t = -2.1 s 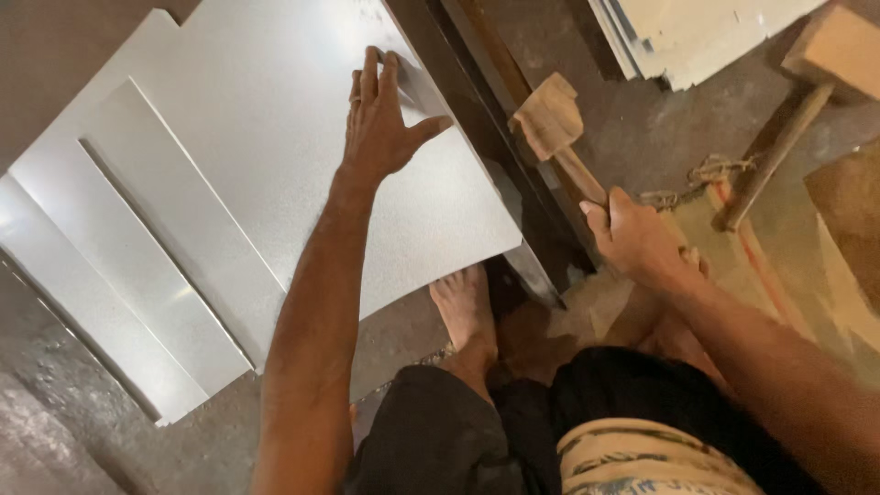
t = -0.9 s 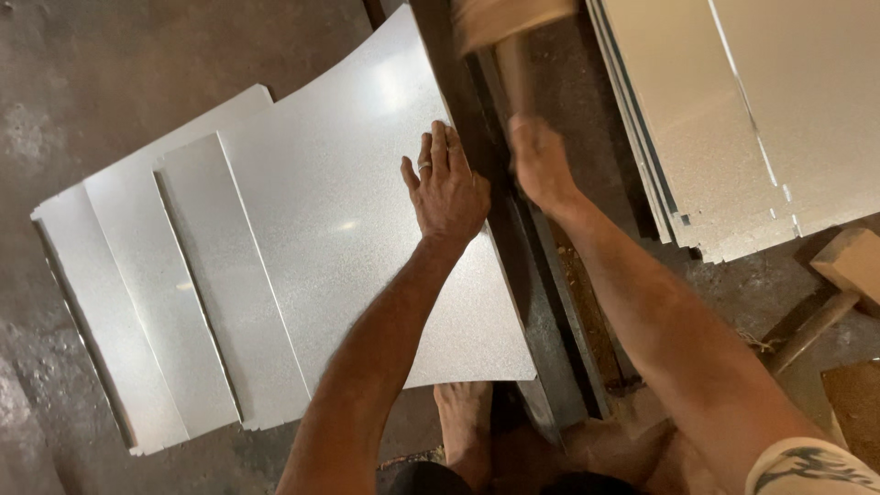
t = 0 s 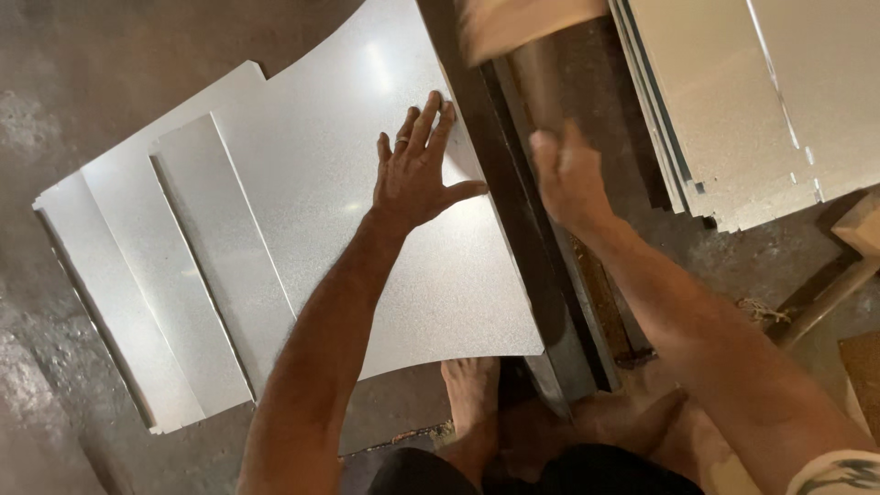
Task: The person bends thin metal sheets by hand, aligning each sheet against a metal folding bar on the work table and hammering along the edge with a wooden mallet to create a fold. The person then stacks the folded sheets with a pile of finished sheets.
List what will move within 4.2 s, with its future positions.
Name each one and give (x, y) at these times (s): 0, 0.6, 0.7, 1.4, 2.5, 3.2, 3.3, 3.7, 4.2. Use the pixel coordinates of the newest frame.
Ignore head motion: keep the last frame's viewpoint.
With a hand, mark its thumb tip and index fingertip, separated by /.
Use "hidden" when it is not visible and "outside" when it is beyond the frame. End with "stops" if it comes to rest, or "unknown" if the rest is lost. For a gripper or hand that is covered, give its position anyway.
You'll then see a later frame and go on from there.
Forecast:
worn wooden mallet with dark handle: (533, 44) (493, 40) (597, 46) (676, 163) (554, 124) (610, 96) (505, 76) (597, 201) (585, 300)
creased metal sheet: (344, 213) (342, 211) (338, 212) (331, 199) (345, 198) (344, 198) (348, 196) (343, 188) (372, 234)
left hand: (487, 196)/(448, 109) (483, 196)/(447, 104) (482, 194)/(445, 104) (477, 192)/(442, 102) (473, 197)/(442, 106) (476, 199)/(443, 110) (474, 200)/(444, 109) (472, 211)/(474, 163) (474, 204)/(470, 158)
right hand: (548, 123)/(549, 143) (535, 96)/(531, 122) (570, 102)/(558, 120) (630, 213)/(613, 223) (565, 189)/(563, 220) (564, 109)/(556, 135) (534, 132)/(538, 159) (625, 255)/(610, 308) (625, 345)/(630, 357)

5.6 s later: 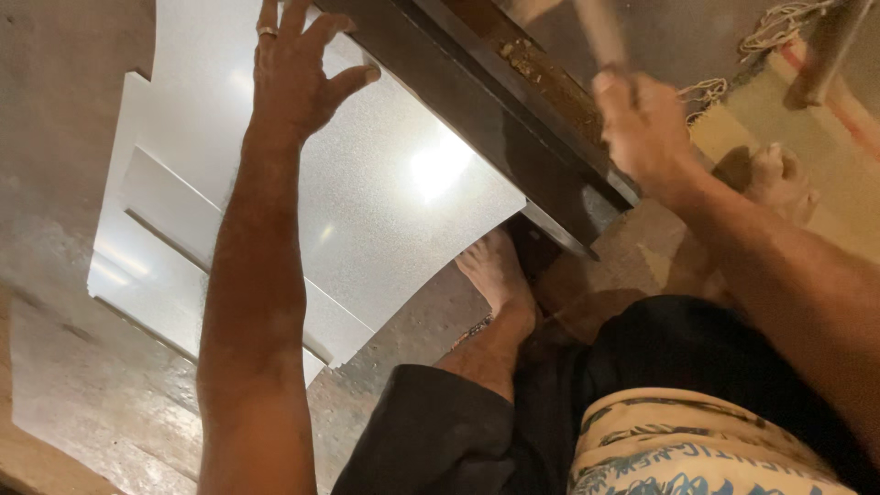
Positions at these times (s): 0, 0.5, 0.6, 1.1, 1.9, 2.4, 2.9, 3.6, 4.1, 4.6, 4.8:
worn wooden mallet with dark handle: (600, 28) (519, 102) (564, 14) outside (754, 76) stops
large pale wooden mallet: (828, 52) (828, 52) (828, 52) (828, 52) (828, 52) (828, 52) (828, 52) outside (648, 77) (513, 91) (486, 65)
creased metal sheet: (319, 158) (318, 158) (318, 157) (321, 160) (338, 158) (323, 170) outside outside outside outside outside
left hand: (373, 78)/(346, 31) (376, 79)/(351, 30) (373, 79)/(348, 25) (370, 75)/(341, 17) (268, 264)/(234, 284) (256, 289)/(273, 307) (300, 73)/(245, 41) (437, 35)/outside unknown
right hand: (604, 88)/(610, 122) (590, 133)/(603, 141) (598, 97)/(610, 120) (538, 66)/(554, 92) (744, 106)/(759, 111) (484, 118)/(497, 98) outside outside (729, 151)/(750, 141) (625, 142)/(658, 131) (604, 112)/(632, 111)

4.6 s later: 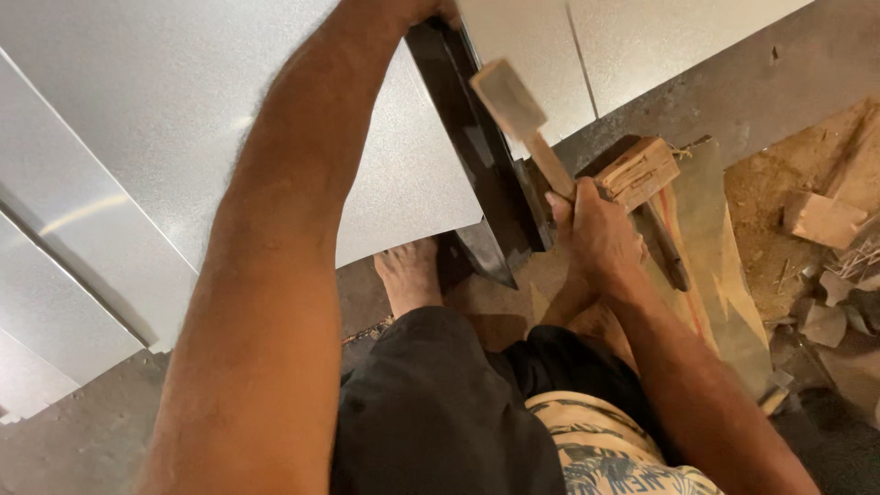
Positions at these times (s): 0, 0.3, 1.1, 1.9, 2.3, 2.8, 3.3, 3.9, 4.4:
large pale wooden mallet: (523, 121) (519, 86) (616, 98) outside outside outside outside outside outside
creased metal sheet: (626, 34) (635, 34) (612, 21) (611, 40) (633, 20) outside outside outside outside
right hand: (558, 201)/(580, 202) (556, 171)/(569, 179) (595, 194)/(596, 202) (528, 81)/(539, 98) (543, 26)/(542, 54) outside outside outside outside

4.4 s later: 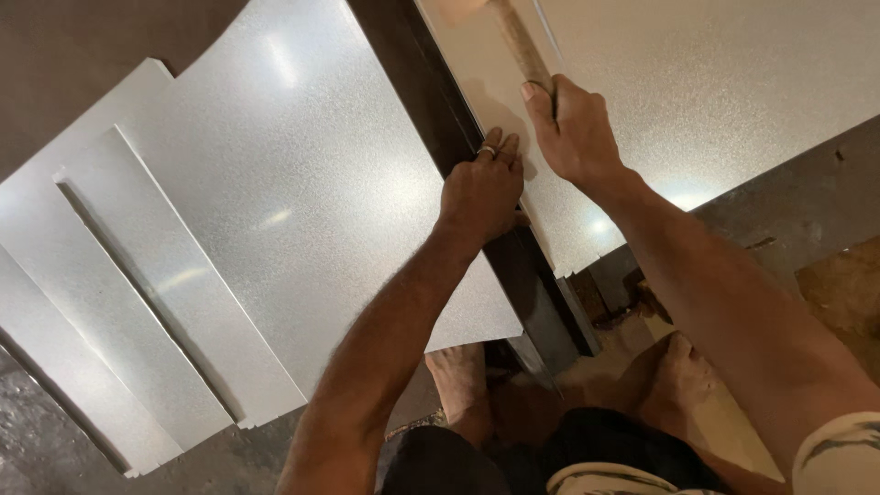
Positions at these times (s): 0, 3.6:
large pale wooden mallet: (503, 19) (806, 188)
creased metal sheet: (289, 220) (636, 107)
left hand: (520, 225)/(513, 156) (520, 170)/(464, 114)
right hand: (525, 95)/(535, 119) (748, 240)/(764, 247)

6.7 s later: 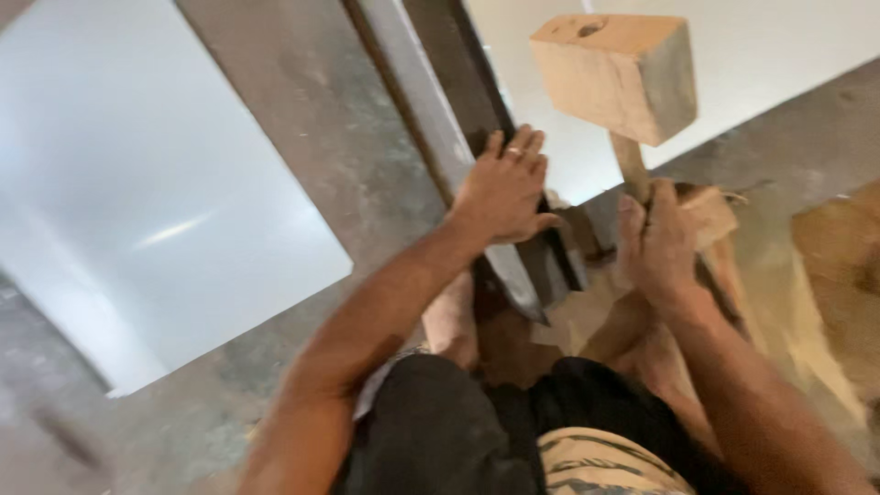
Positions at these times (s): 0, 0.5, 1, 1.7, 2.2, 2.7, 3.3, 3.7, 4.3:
large pale wooden mallet: (619, 104) hidden hidden outside outside outside outside outside (543, 31)
creased metal sheet: (715, 55) (624, 59) (554, 62) outside outside outside outside outside (709, 40)

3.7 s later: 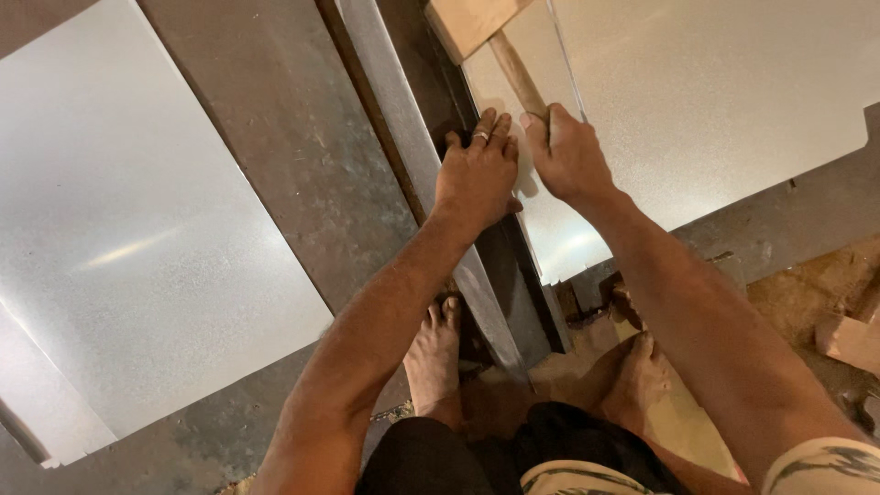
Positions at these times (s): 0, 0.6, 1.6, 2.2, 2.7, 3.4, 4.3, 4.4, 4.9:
large pale wooden mallet: (490, 33) (545, 140) (722, 223) (790, 138) hidden hidden (825, 473) stops
creased metal sheet: (674, 89) (678, 135) (656, 69) (764, 40) hidden hidden hidden hidden hidden
thin stack of metal sheets: (137, 241) (137, 241) (137, 241) (137, 241) (116, 251) (100, 264) (374, 193) (376, 201) (359, 207)
left hand: (511, 212)/(507, 138) (523, 282)/(521, 233) (533, 171)/(487, 126) (480, 185)/(489, 153) (134, 410)/(127, 418) (89, 431)/(115, 420) (349, 359)/(339, 352) (322, 370)/(299, 362) (323, 383)/(301, 363)
right hand: (531, 113)/(539, 128) (570, 204)/(578, 215) (588, 267)/(591, 269) (698, 209)/(701, 214) (535, 271)/(517, 261) (306, 311)/(324, 290) (601, 265)/(607, 240) (600, 262)/(608, 235) (563, 279)/(565, 262)

